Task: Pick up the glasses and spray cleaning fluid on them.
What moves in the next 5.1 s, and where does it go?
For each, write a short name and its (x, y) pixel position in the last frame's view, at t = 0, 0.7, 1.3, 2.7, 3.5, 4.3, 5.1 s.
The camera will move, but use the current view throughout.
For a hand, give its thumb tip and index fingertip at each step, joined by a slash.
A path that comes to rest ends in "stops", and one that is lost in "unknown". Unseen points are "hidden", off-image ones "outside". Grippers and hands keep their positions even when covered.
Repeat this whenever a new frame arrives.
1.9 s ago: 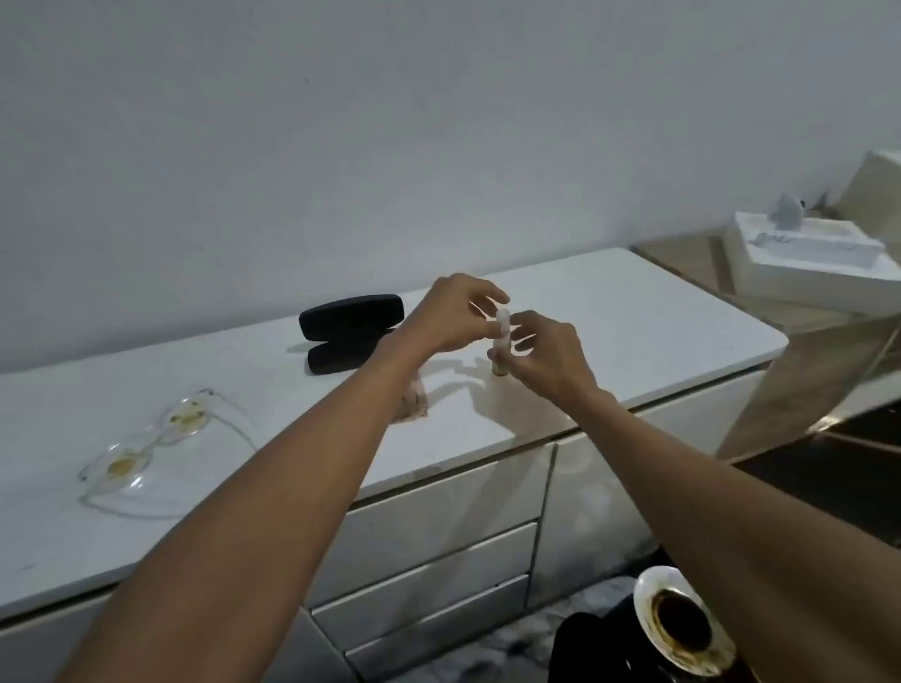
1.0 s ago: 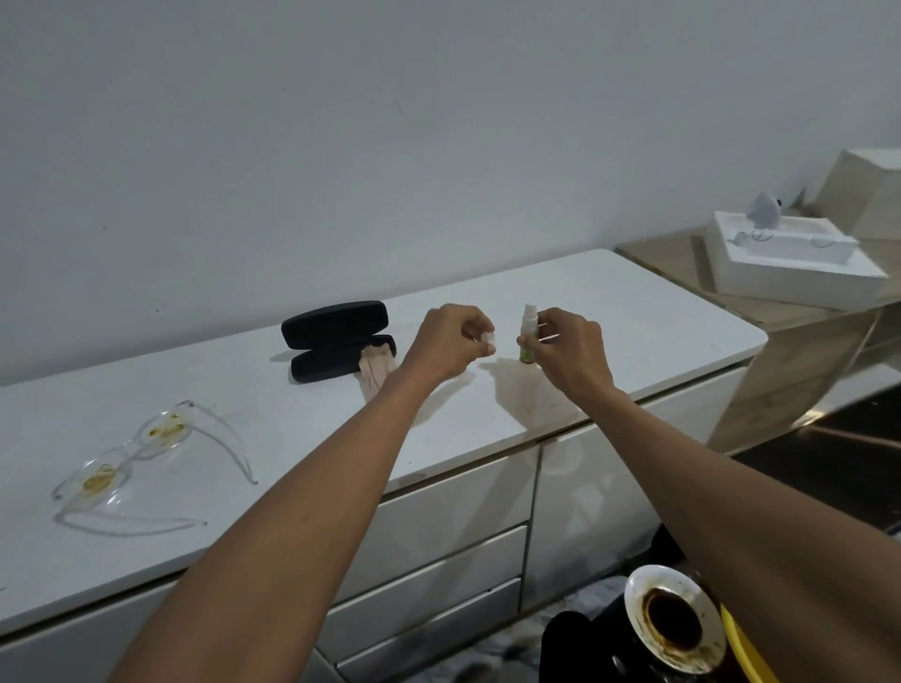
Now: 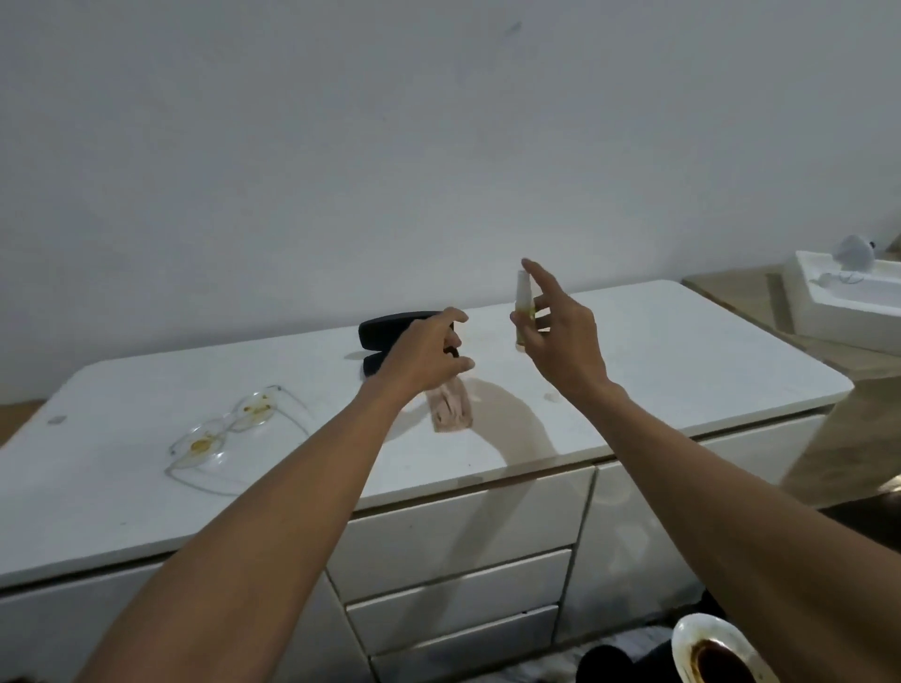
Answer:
small spray bottle: (524, 310) (342, 352) (355, 350) hidden (269, 330) (216, 348) (235, 332)
clear-framed glasses: (229, 425) (229, 425) (224, 422) (233, 343) (228, 333) stops
left hand: (472, 365)/(465, 324) (153, 480)/(185, 437) (178, 429)/(176, 422) (158, 358)/(154, 348) (154, 350)/(148, 338) (159, 350)/(152, 339) (152, 351)/(146, 342)
right hand: (516, 312)/(525, 260) (328, 355)/(327, 310) (347, 355)/(335, 310) (271, 343)/(253, 308) (268, 325)/(255, 305) (210, 348)/(190, 312) (232, 330)/(222, 301)

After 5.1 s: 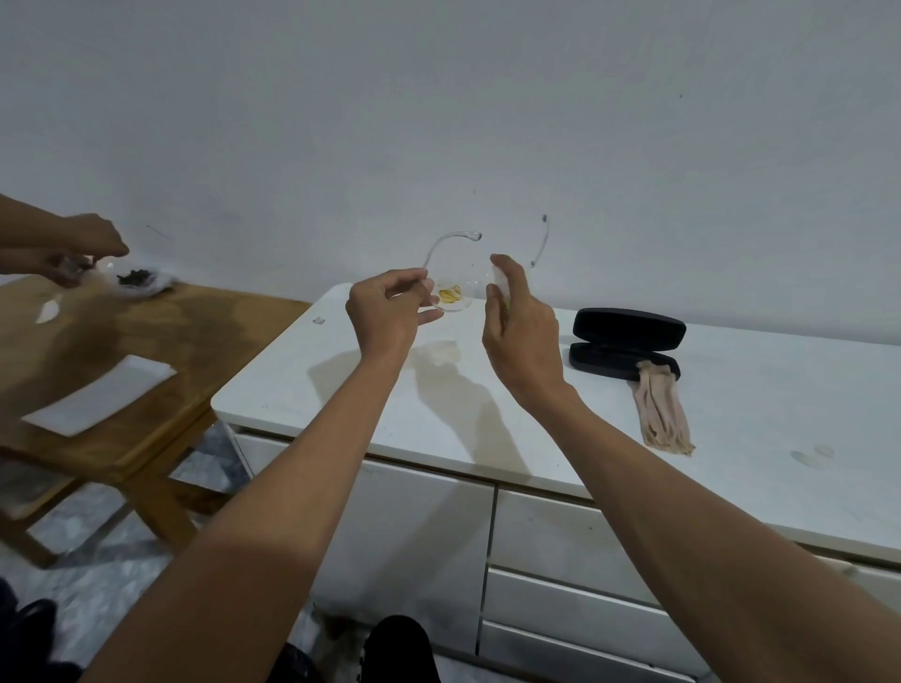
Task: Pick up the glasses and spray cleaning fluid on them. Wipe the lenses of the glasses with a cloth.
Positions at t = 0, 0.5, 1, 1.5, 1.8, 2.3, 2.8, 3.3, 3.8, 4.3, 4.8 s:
small spray bottle: (500, 289) (555, 305) (546, 307) (550, 309) (512, 312) (500, 312) (552, 305) (757, 327) outside outside (899, 447)
clear-framed glasses: (476, 290) (476, 271) (489, 272) (491, 273) (493, 268) (495, 269) (493, 270) (545, 291) (620, 321) (619, 320) (605, 321)
left hand: (425, 287)/(421, 278) (424, 275)/(420, 264) (435, 273)/(432, 263) (436, 275)/(433, 266) (439, 270)/(435, 260) (439, 271)/(434, 262) (439, 274)/(437, 263) (494, 291)/(490, 283) (565, 318)/(566, 308) (564, 317)/(563, 307) (551, 319)/(553, 308)
right hand: (499, 286)/(497, 257) (558, 283)/(552, 268) (541, 286)/(537, 267) (544, 291)/(538, 275) (510, 293)/(504, 290) (495, 291)/(486, 279) (546, 300)/(564, 270) (740, 321)/(764, 306) (884, 434)/outside (833, 384)/(876, 351) (675, 422)/(644, 411)

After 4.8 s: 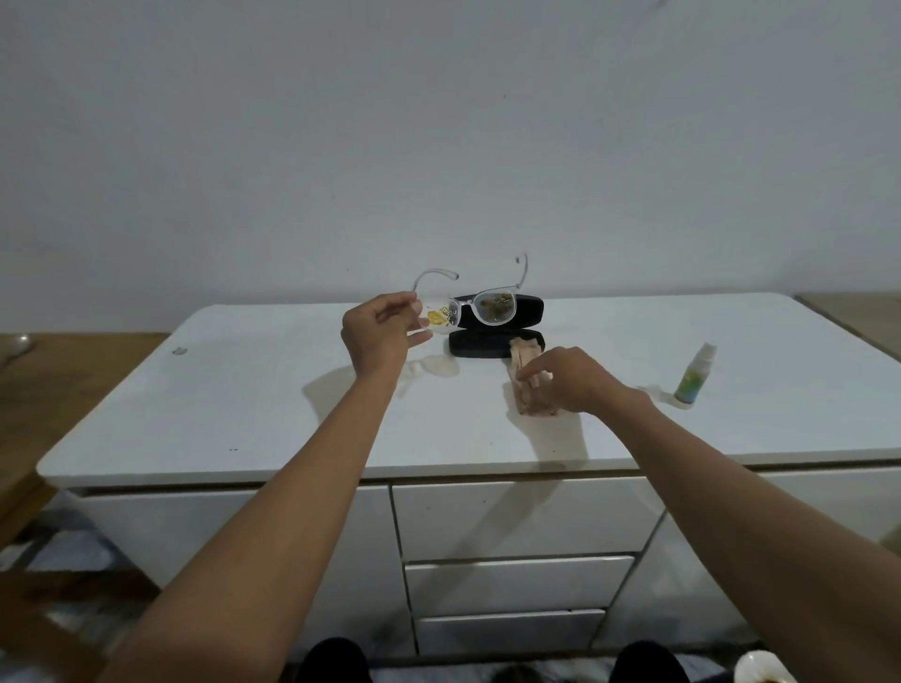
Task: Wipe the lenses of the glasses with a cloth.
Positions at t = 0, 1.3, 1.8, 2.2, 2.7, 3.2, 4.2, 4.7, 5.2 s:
clear-framed glasses: (465, 307) (464, 301) (479, 289) (457, 301) (474, 284) (444, 298) (432, 303) stops
beige cleaning cloth: (529, 377) (490, 319) (490, 306) (478, 324) (489, 296) (484, 328) (461, 335) (456, 331) (462, 327)
left hand: (416, 313)/(416, 302) (412, 309)/(412, 300) (426, 293)/(427, 289) (404, 303)/(406, 297) (419, 286)/(421, 286) (392, 293)/(393, 293) (377, 302)/(379, 301) (371, 307)/(371, 310) (374, 323)/(378, 322)
right hand: (541, 388)/(516, 384) (502, 290)/(488, 303) (500, 278)/(506, 268) (480, 303)/(478, 303) (506, 272)/(510, 270) (475, 301)/(479, 309) (453, 309)/(454, 315) (458, 298)/(469, 302) (478, 296)/(469, 306)

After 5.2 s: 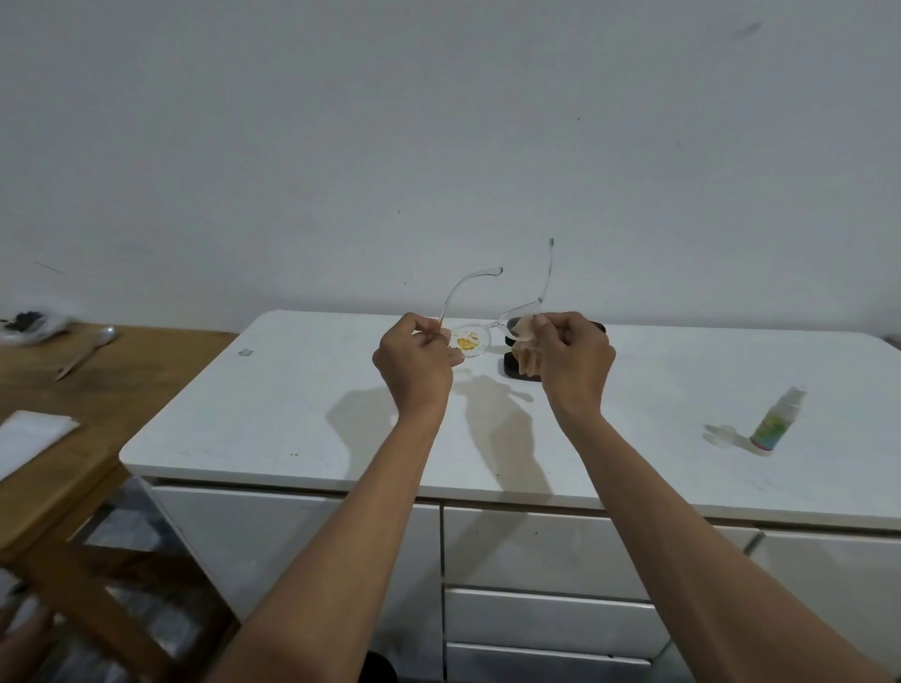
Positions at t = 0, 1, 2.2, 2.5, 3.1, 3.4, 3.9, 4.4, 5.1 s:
clear-framed glasses: (496, 330) (480, 303) (483, 311) (494, 305) (495, 299) (480, 306) (511, 284) (487, 285) (476, 299)
beige cleaning cloth: (527, 351) (453, 341) (451, 347) (464, 326) (458, 344) (453, 346) (470, 306) (454, 330) (451, 333)
left hand: (439, 341)/(443, 341) (427, 321)/(426, 315) (422, 323)/(423, 321) (444, 314)/(442, 316) (432, 315)/(436, 314) (422, 335)/(425, 322) (455, 301)/(453, 303) (429, 303)/(429, 297) (424, 309)/(422, 309)
right hand: (546, 321)/(536, 330) (476, 320)/(467, 310) (456, 336)/(453, 326) (481, 316)/(482, 306) (458, 318)/(453, 310) (458, 333)/(453, 329) (486, 298)/(487, 289) (449, 302)/(442, 293) (465, 311)/(458, 306)

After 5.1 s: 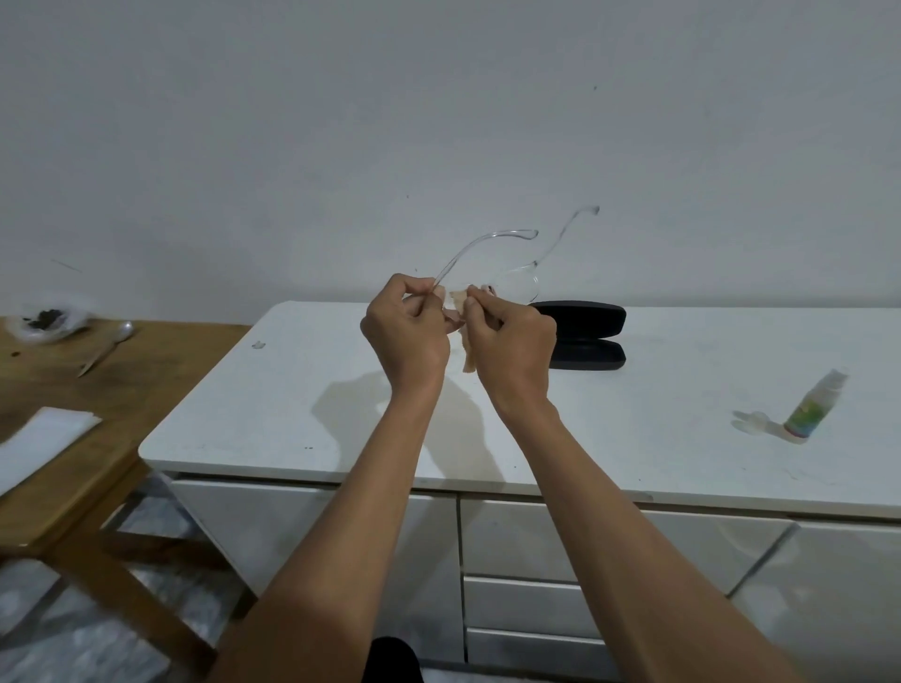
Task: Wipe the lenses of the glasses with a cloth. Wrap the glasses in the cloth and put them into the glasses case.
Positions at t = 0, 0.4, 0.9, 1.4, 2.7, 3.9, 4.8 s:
clear-framed glasses: (489, 286) (489, 287) (466, 294) (412, 303) (404, 364) stops
beige cleaning cloth: (463, 321) (456, 329) (447, 343) (483, 362) (537, 346) (604, 323) (582, 337)
left hand: (434, 297)/(432, 297) (432, 298)/(431, 300) (411, 306)/(405, 305) (366, 320)/(369, 318) (335, 380)/(349, 351) (561, 273)/(573, 271) (542, 300)/(546, 301)
right hand: (477, 298)/(470, 293) (464, 302)/(466, 290) (445, 324)/(435, 324) (482, 334)/(479, 335) (529, 303)/(534, 317) (645, 290)/(632, 300) (633, 295)/(628, 310)

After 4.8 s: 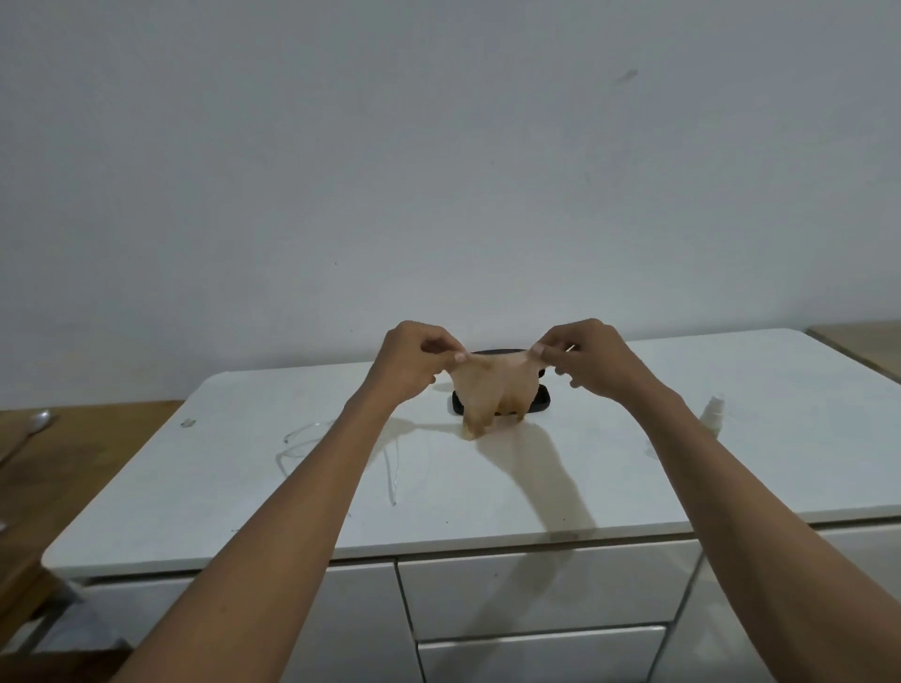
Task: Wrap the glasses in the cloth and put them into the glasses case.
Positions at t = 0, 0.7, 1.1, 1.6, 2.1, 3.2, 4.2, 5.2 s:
clear-framed glasses: (324, 438) (324, 438) (324, 438) (324, 438) (324, 438) (324, 438) (394, 436) (490, 460)
beige cleaning cloth: (496, 389) (505, 479) stops
left hand: (457, 357)/(461, 358) (479, 454)/(466, 468) (474, 434)/(476, 426) (464, 412)/(456, 398) (487, 506)/(472, 441) (338, 485)/(328, 444) (354, 406)/(355, 397) (453, 433)/(451, 422)
right hand: (536, 346)/(534, 359) (542, 443)/(554, 453) (518, 426)/(522, 421) (526, 417)/(532, 410) (541, 499)/(527, 433) (425, 441)/(401, 418) (463, 383)/(452, 381) (548, 429)/(543, 422)

